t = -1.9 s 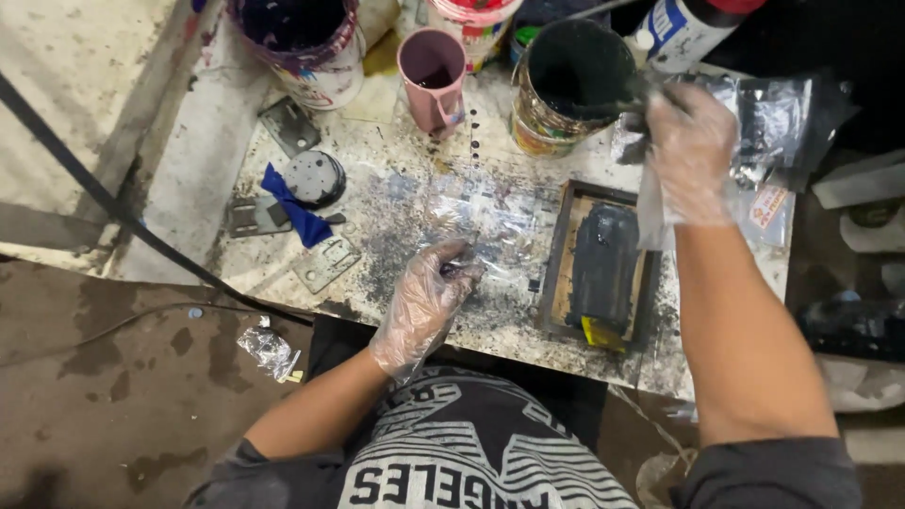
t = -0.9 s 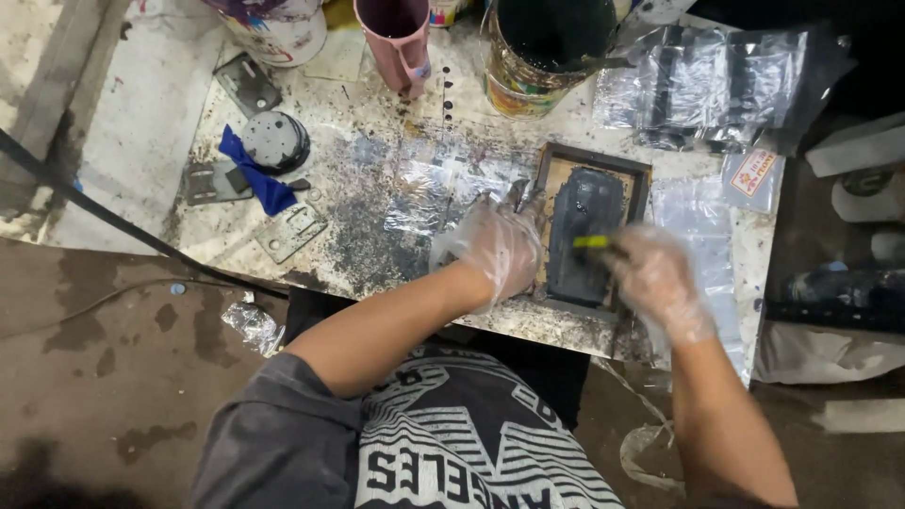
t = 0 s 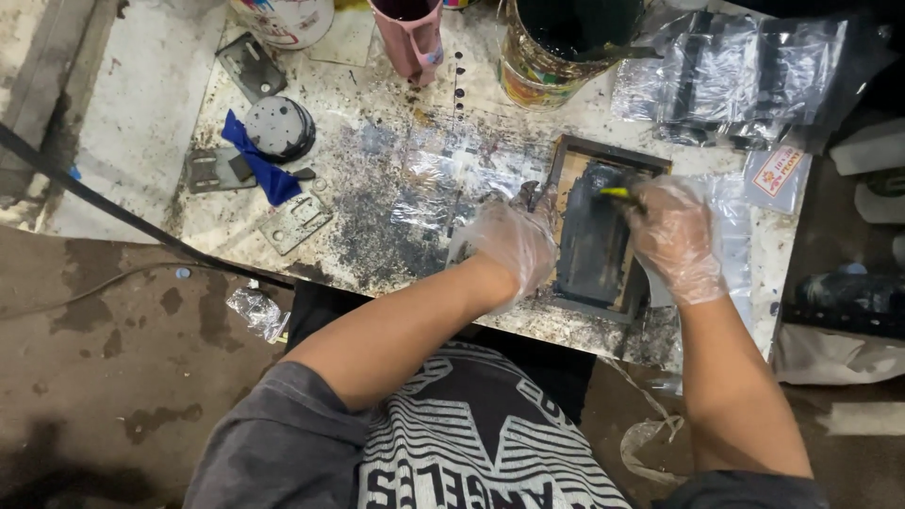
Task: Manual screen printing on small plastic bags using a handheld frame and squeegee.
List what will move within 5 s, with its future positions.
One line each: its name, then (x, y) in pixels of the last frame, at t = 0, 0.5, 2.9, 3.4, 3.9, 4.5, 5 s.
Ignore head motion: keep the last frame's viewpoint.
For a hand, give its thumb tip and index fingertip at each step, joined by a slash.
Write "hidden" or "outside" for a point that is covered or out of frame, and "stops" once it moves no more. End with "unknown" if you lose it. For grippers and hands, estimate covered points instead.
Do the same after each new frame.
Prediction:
yellow squeegee: (618, 195) (606, 211) (587, 276) (614, 177) (607, 203) (597, 240) (608, 188)
left hand: (513, 264)/(526, 230) (512, 262)/(529, 225) (524, 257)/(538, 217) (535, 262)/(530, 223) (515, 270)/(518, 247) (524, 260)/(540, 224) (521, 261)/(538, 224)
right hand: (622, 212)/(623, 199) (619, 230)/(620, 224) (616, 300)/(610, 300) (622, 197)/(624, 184) (622, 216)/(623, 204) (614, 246)/(615, 242) (621, 205)/(620, 193)

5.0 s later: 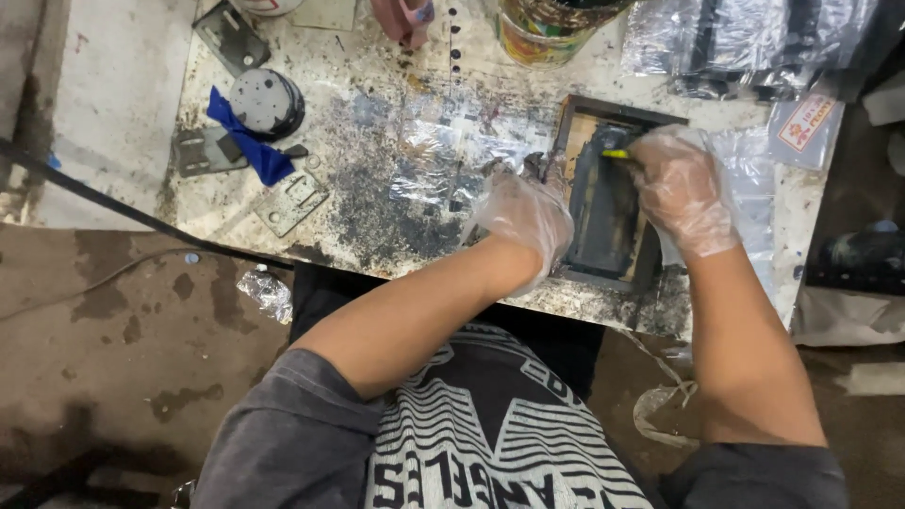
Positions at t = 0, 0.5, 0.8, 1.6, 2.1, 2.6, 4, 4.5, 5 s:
wooden screen printing frame: (615, 192) (616, 192) (615, 194) (610, 198) (609, 199) (607, 201) (656, 192) (532, 186) (535, 188)
yellow squeegee: (618, 154) (600, 231) (594, 255) (593, 273) (532, 268) stops
clear plastic bag strip: (458, 161) (458, 161) (458, 161) (458, 161) (458, 161) (460, 164) (481, 165) (453, 154) (453, 154)
left hand: (526, 237)/(543, 197) (530, 240)/(548, 191) (529, 234)/(545, 191) (520, 246)/(531, 211) (531, 228)/(517, 218) (530, 228)/(539, 178) (375, 176)/(432, 126) (463, 243)/(462, 229) (453, 251)/(461, 227)
right hand: (632, 172)/(631, 159) (606, 259)/(608, 262) (620, 285)/(617, 288) (600, 306)/(606, 274) (645, 301)/(637, 295) (635, 268)/(653, 268) (713, 314)/(690, 316) (571, 263)/(586, 268) (588, 260)/(576, 252)

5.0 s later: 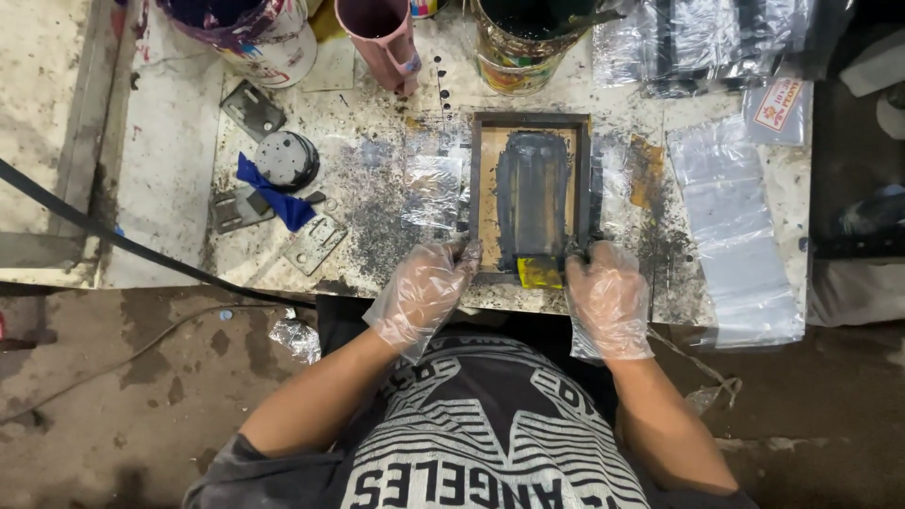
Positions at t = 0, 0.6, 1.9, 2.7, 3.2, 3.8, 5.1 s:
yellow squeegee: (539, 271) (539, 271) (539, 271) (539, 271) (525, 275) (556, 160) (544, 158)
left hand: (462, 265)/(468, 243) (468, 275)/(468, 266) (484, 239)/(454, 207) (482, 252)/(471, 238) (463, 245)/(455, 206) (456, 261)/(462, 226) (460, 255)/(475, 218)
right hand: (590, 257)/(577, 250) (571, 267)/(587, 270) (579, 259)/(593, 262) (575, 281)/(587, 281) (540, 292)/(533, 272) (563, 166)/(564, 152) (561, 165)/(564, 173)

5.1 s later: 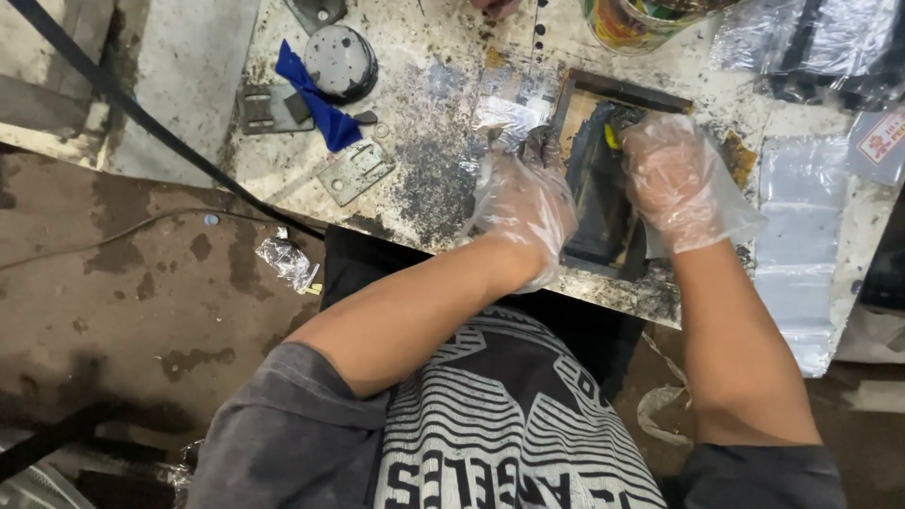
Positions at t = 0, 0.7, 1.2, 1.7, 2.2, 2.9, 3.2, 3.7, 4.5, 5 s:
yellow squeegee: (615, 134) (599, 183) (615, 134) (622, 126) (598, 179) (587, 239) (589, 244) (614, 131) (614, 133) (591, 215)
left hand: (524, 226)/(546, 187) (547, 221)/(550, 187) (547, 221)/(556, 190) (546, 224)/(558, 194) (551, 221)/(554, 197) (543, 221)/(555, 191) (544, 221)/(559, 188) (543, 226)/(562, 187) (546, 226)/(558, 192) (553, 218)/(555, 183)
right hand: (635, 147)/(636, 156) (628, 201)/(630, 212) (627, 150)/(631, 163) (637, 142)/(641, 146) (614, 205)/(623, 210) (610, 262)/(619, 252) (610, 264)/(610, 253) (623, 149)/(636, 152) (628, 150)/(635, 149) (601, 232)/(608, 235)

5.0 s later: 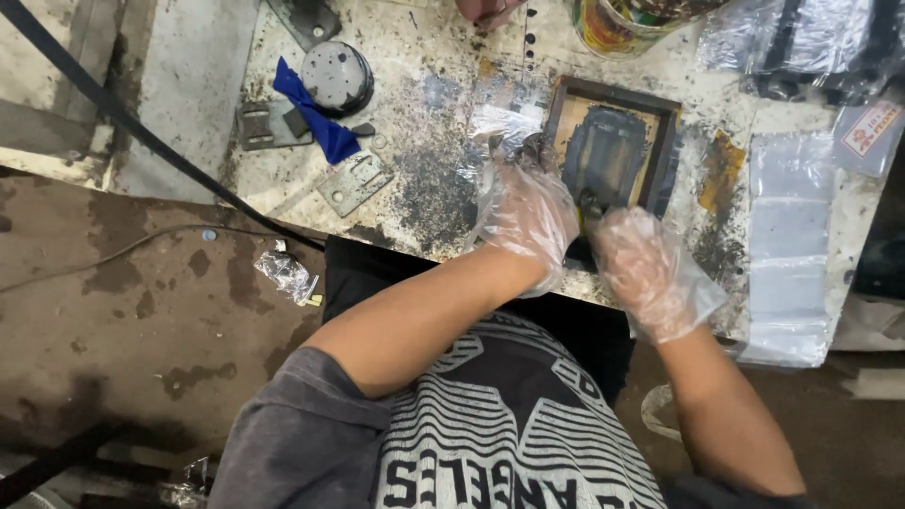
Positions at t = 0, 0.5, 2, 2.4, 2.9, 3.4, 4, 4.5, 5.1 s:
yellow squeegee: (584, 215) (596, 235) (589, 198) (583, 233) (607, 174) (596, 158) (603, 140) (585, 208) (575, 250)
right hand: (595, 231)/(601, 234) (616, 233)/(623, 236) (607, 225)/(616, 231) (602, 250)/(607, 255) (626, 194)/(631, 190) (615, 171)/(620, 168) (621, 156)/(624, 148) (596, 229)/(600, 223) (591, 274)/(596, 272)

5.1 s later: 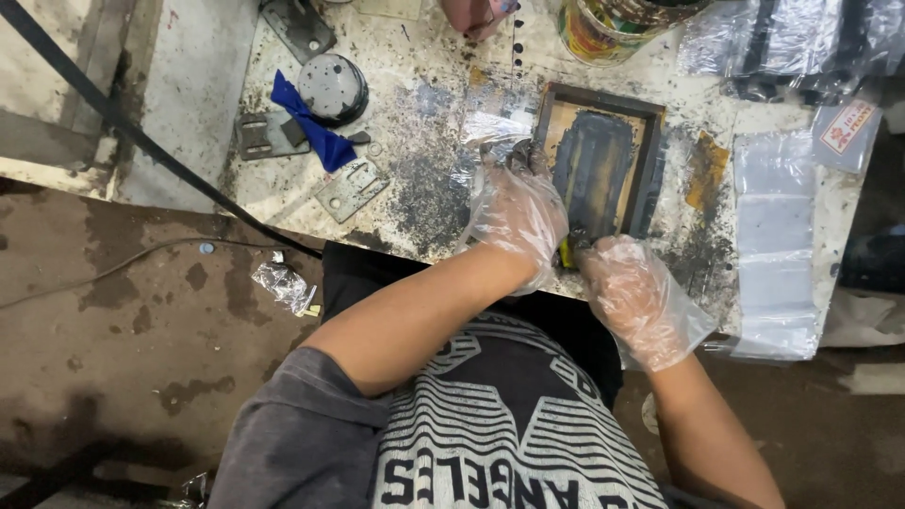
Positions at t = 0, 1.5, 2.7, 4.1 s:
wooden screen printing frame: (594, 180) (581, 182) (584, 184) (515, 164)
left hand: (534, 224)/(544, 192) (471, 200)/(486, 196) (475, 212)/(472, 199) (446, 190)/(435, 194)
right hand: (586, 273)/(590, 271) (720, 281)/(692, 255) (715, 275)/(699, 272) (729, 280)/(707, 274)

